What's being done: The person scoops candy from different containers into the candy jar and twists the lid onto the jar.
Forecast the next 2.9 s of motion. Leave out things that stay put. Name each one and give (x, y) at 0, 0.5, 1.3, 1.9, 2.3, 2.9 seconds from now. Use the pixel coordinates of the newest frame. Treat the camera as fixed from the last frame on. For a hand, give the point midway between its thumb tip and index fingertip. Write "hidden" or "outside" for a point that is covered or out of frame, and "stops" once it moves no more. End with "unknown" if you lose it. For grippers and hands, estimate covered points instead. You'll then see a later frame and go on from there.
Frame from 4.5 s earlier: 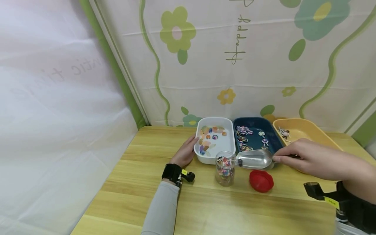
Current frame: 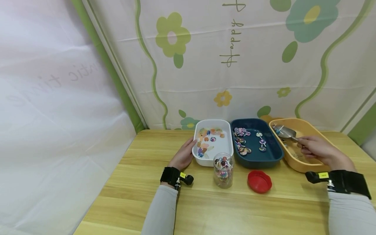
metal scoop: (288, 134) (291, 134) (298, 131) (285, 120) (270, 130) (254, 159)
right hand: (301, 144) (304, 144) (315, 140) (309, 132) (301, 142) (277, 162)

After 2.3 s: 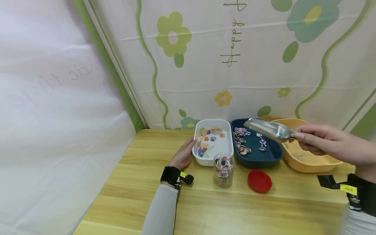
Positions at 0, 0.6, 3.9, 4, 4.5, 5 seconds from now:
metal scoop: (271, 130) (254, 159) hidden (289, 135) (286, 133) (286, 131)
right hand: (301, 142) (277, 161) unknown

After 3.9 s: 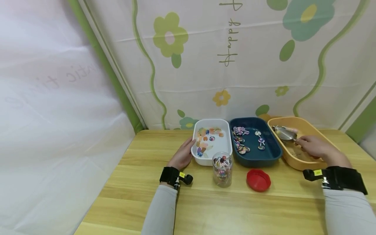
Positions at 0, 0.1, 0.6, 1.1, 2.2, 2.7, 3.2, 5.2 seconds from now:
metal scoop: hidden (287, 134) (284, 132) (284, 130) (282, 118) (257, 152) (252, 157) hidden

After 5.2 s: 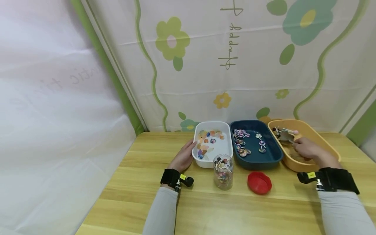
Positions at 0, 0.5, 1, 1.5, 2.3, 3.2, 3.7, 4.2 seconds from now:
metal scoop: hidden (286, 136) (288, 135) (285, 128) (266, 129) (251, 158) (255, 158) (249, 163)

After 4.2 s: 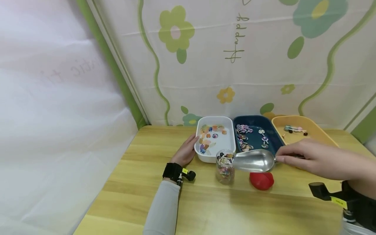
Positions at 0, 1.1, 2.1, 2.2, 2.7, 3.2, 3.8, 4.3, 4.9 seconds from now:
metal scoop: (256, 161) (268, 199) (272, 201) stops
red jar lid: (261, 180) (261, 180) (258, 175) (259, 172) (236, 142) (229, 145) (224, 152) (226, 157) (228, 161)
left hand: (199, 134) (198, 134) (220, 147) (223, 149) (228, 155) (223, 153) (216, 155) (224, 165) (233, 166)
right hand: (280, 163) (293, 198) (256, 173) (254, 169) (239, 144) (226, 144) (221, 151) (223, 158) (226, 162)

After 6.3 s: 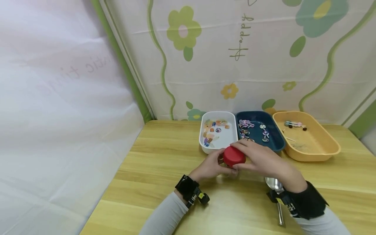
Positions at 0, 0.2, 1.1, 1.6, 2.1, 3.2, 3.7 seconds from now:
red jar lid: (234, 156) (233, 155) (234, 159) (236, 161) (238, 163) (237, 162) hidden
left hand: (238, 161) (238, 161) (240, 165) (241, 164) (242, 168) (244, 168) unknown

